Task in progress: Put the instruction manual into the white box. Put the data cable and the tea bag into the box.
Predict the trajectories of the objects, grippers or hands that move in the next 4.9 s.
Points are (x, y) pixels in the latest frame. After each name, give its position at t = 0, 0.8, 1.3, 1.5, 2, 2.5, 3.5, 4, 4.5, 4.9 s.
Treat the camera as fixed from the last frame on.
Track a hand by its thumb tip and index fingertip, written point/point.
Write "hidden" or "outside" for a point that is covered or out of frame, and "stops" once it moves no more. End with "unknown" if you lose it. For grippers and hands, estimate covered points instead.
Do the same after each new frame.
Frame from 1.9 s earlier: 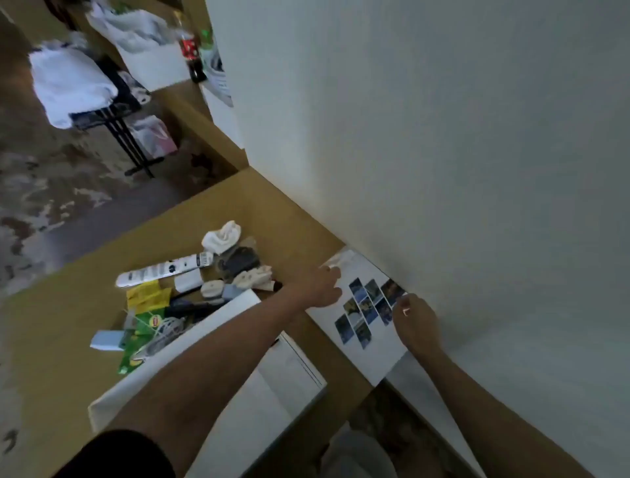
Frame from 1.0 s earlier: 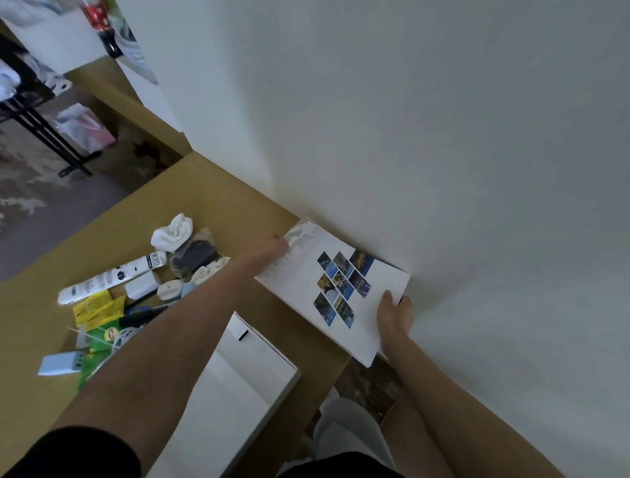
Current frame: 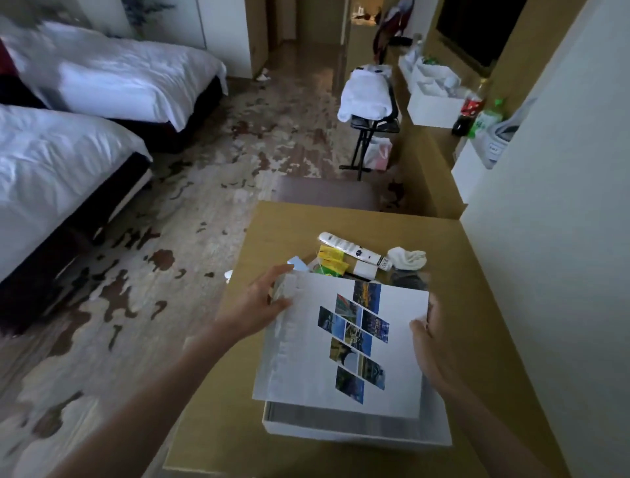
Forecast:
white instruction manual with photo cover: (345, 345) (354, 376) (352, 379) (350, 383) stops
large coiled white data cable: (333, 292) (333, 292) (333, 292) (333, 292) (333, 292) (327, 297) (367, 259) (362, 300) (325, 357) (299, 332)
coiled white data cable with long tie: (321, 292) (321, 292) (321, 292) (321, 292) (321, 292) (317, 290) (327, 259) (288, 277) (270, 311) (270, 315)
left hand: (289, 297)/(291, 265) (305, 322)/(308, 307) (326, 361)/(332, 334) (324, 379)/(330, 340) (330, 286)/(333, 289) (315, 285)/(314, 279) (319, 256)/(319, 258) (281, 277)/(282, 284) (274, 322)/(267, 313) (272, 322)/(268, 311)
right hand: (410, 320)/(417, 298) (400, 328)/(404, 325) (376, 354)/(372, 336) (372, 374)/(369, 346) (372, 287)/(367, 285) (332, 303)/(335, 301) (372, 251)/(372, 263) (361, 270)/(343, 294) (314, 364)/(321, 364) (309, 336)/(312, 319)

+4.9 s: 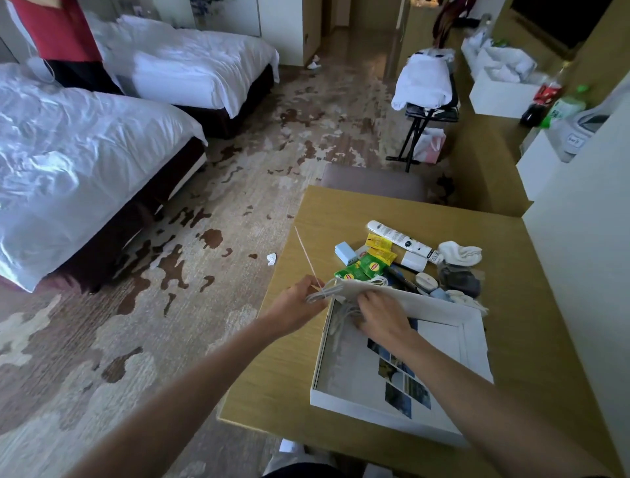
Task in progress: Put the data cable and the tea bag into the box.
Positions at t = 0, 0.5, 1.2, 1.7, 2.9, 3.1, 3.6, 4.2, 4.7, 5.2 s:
large coiled white data cable: (346, 313) (362, 316) stops
coiled white data cable with long tie: (325, 292) (343, 277) (368, 325) (373, 327) (360, 334) stops
small coiled white data cable: (376, 282) (376, 282) (376, 282) (376, 282) (370, 283) (376, 278) (402, 246) (369, 353) (341, 342) (347, 343)
green Lipton tea bag: (352, 273) (352, 273) (352, 273) (352, 273) (351, 283) (353, 282) (355, 247) (346, 299) (342, 305) (366, 336)
left hand: (327, 298)/(323, 288) (343, 283)/(341, 273) (342, 342)/(353, 325) (363, 328)/(362, 314) (350, 287)/(340, 268) (352, 281)/(344, 276) (357, 251)/(339, 250) (346, 305)/(331, 302) (339, 312)/(324, 310) (363, 340)/(358, 326)
right hand: (357, 317)/(361, 302) (364, 303)/(366, 298) (376, 332)/(375, 336) (387, 325)/(391, 330) (382, 278)/(377, 278) (385, 278)/(382, 271) (404, 250)/(402, 253) (376, 355)/(386, 357) (352, 341)/(356, 338) (377, 335)/(376, 329)

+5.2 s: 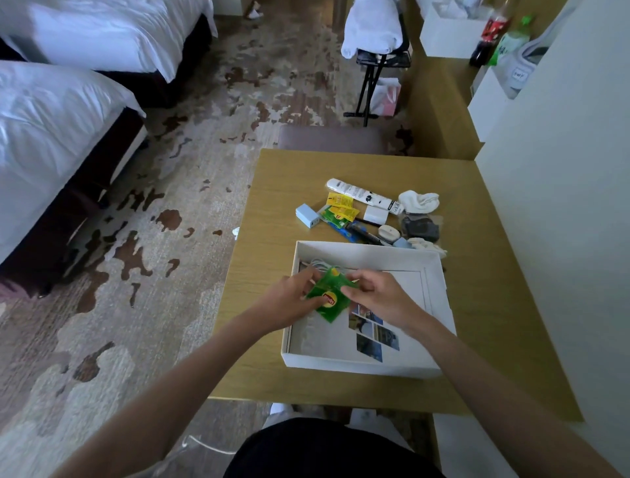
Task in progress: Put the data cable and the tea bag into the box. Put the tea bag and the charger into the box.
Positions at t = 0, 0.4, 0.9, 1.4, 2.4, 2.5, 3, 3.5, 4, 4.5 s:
green Lipton tea bag: (332, 294) (329, 338) (311, 342) stops
green Lipton tea bag: (335, 218) (335, 218) (335, 218) (335, 218) (335, 218) (335, 218) (338, 222) (339, 220) (336, 195) (314, 198)
yellow Lipton tea bag: (344, 211) (344, 211) (344, 211) (344, 211) (344, 211) (340, 211) (339, 211) (350, 200) (363, 191) (334, 194)
left hand: (328, 298)/(322, 285) (308, 294)/(310, 287) (298, 277)/(302, 263) (299, 244)/(305, 240) (318, 218)/(324, 212) (318, 220)/(323, 213) (314, 221)/(322, 216) (321, 225)/(332, 216) (330, 195)/(332, 194) (312, 197)/(323, 202)
right hand: (341, 291)/(339, 285) (338, 328)/(333, 323) (318, 338)/(312, 320) (356, 259)/(349, 250) (345, 220)/(350, 218) (345, 219)/(349, 217) (342, 219)/(346, 214) (364, 198)/(365, 202) (375, 197)/(372, 197) (347, 194)/(349, 198)

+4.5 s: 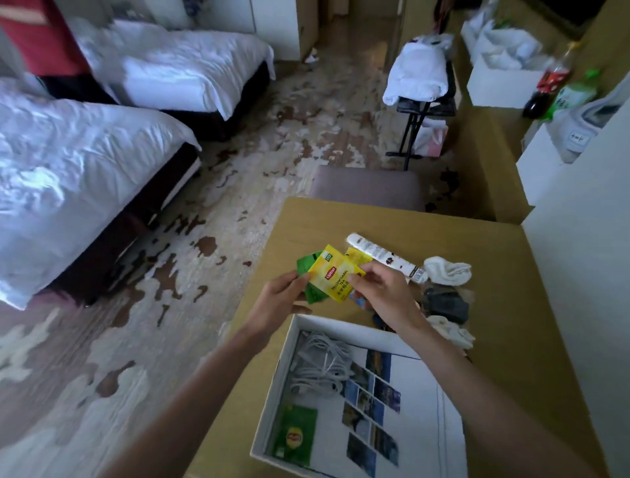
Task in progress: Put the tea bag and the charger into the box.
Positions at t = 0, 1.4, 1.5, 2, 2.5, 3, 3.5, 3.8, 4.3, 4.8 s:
green Lipton tea bag: (311, 276) (280, 437) (280, 437) hidden hidden hidden hidden hidden hidden hidden
yellow Lipton tea bag: (335, 273) (310, 426) (307, 422) (301, 420) (296, 427) stops
left hand: (307, 277)/(319, 282) (274, 368)/(283, 361) (274, 367)/(282, 361) (272, 364)/(282, 360) (265, 355)/(275, 356) (290, 331)/(297, 331) (320, 294)/(328, 292) (323, 278)/(323, 265) (325, 284)/(337, 268) (326, 272)/(324, 256)
right hand: (349, 275)/(351, 279) (310, 432)/(324, 439) (306, 426)/(325, 433) (299, 421)/(318, 428) (303, 421)/(317, 412) (331, 361)/(335, 369) (362, 299)/(364, 307) (361, 284)/(363, 289) (362, 267)/(360, 258) (365, 255)/(360, 259)

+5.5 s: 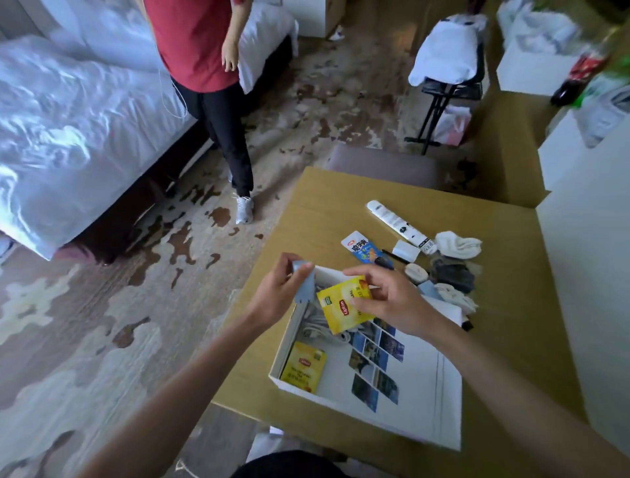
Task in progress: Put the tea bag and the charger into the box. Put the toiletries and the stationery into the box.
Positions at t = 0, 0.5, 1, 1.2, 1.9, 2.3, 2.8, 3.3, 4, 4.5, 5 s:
yellow Lipton tea bag: (345, 304) (316, 355) (308, 361) (302, 366) stops
light blue charger: (304, 281) (297, 308) (291, 308) (314, 314) (344, 389) (332, 391) stops
light blue charger: (429, 290) (429, 290) (429, 290) (429, 290) (429, 290) (429, 290) (429, 290) (429, 290) (432, 288) (435, 294) (406, 259)
white charger: (406, 250) (406, 250) (406, 250) (406, 250) (406, 250) (406, 250) (406, 250) (403, 248) (459, 259) (497, 297) (448, 290)
left hand: (310, 264)/(305, 269) (306, 300)/(297, 296) (303, 302)/(296, 296) (331, 334)/(326, 309) (344, 372)/(366, 378) (340, 349)/(360, 359) (348, 259)/(360, 265) (366, 241)/(373, 248) (421, 286)/(432, 278) (429, 300)/(441, 284) (400, 271)/(390, 255)
right hand: (349, 300)/(341, 275) (315, 359)/(316, 352) (299, 363)/(302, 338) (344, 330)/(341, 336) (389, 365)/(381, 357) (388, 346)/(378, 341) (409, 274)/(402, 267) (410, 248)/(410, 237) (456, 253)/(465, 248) (497, 291)/(507, 287) (448, 295)/(451, 276)

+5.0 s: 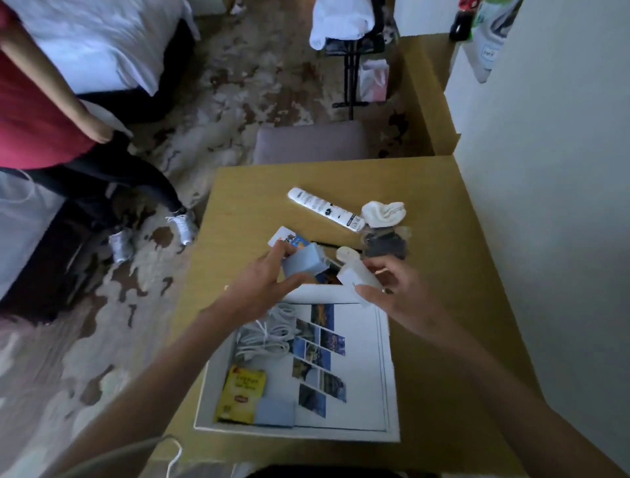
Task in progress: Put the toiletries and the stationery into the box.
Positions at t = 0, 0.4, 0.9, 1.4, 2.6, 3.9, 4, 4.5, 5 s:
light blue charger: (305, 261) (265, 347) (248, 356) (262, 367) (352, 415) (350, 416) (350, 416) (350, 416) hidden
white charger: (359, 279) (321, 371) (313, 405) (311, 415) (311, 415) (311, 415) (311, 415) (311, 415) hidden
rolled white sock: (388, 271) (388, 271) (388, 271) (388, 271) (388, 271) (388, 271) (388, 271) (384, 275) (431, 239)
left hand: (306, 273)/(295, 257) (272, 358)/(262, 332) (257, 367)/(252, 338) (269, 379)/(270, 344) (342, 406)/(338, 399) (318, 310)/(335, 307) (320, 290)/(335, 286) (359, 243)/(361, 248) (383, 223)/(385, 209)
right hand: (356, 287)/(359, 264) (314, 384)/(310, 359) (305, 418)/(301, 390) (315, 391)/(311, 385) (371, 344)/(366, 324) (379, 287)/(381, 273) (395, 271)/(392, 261) (389, 277)/(388, 270) (431, 236)/(438, 234)

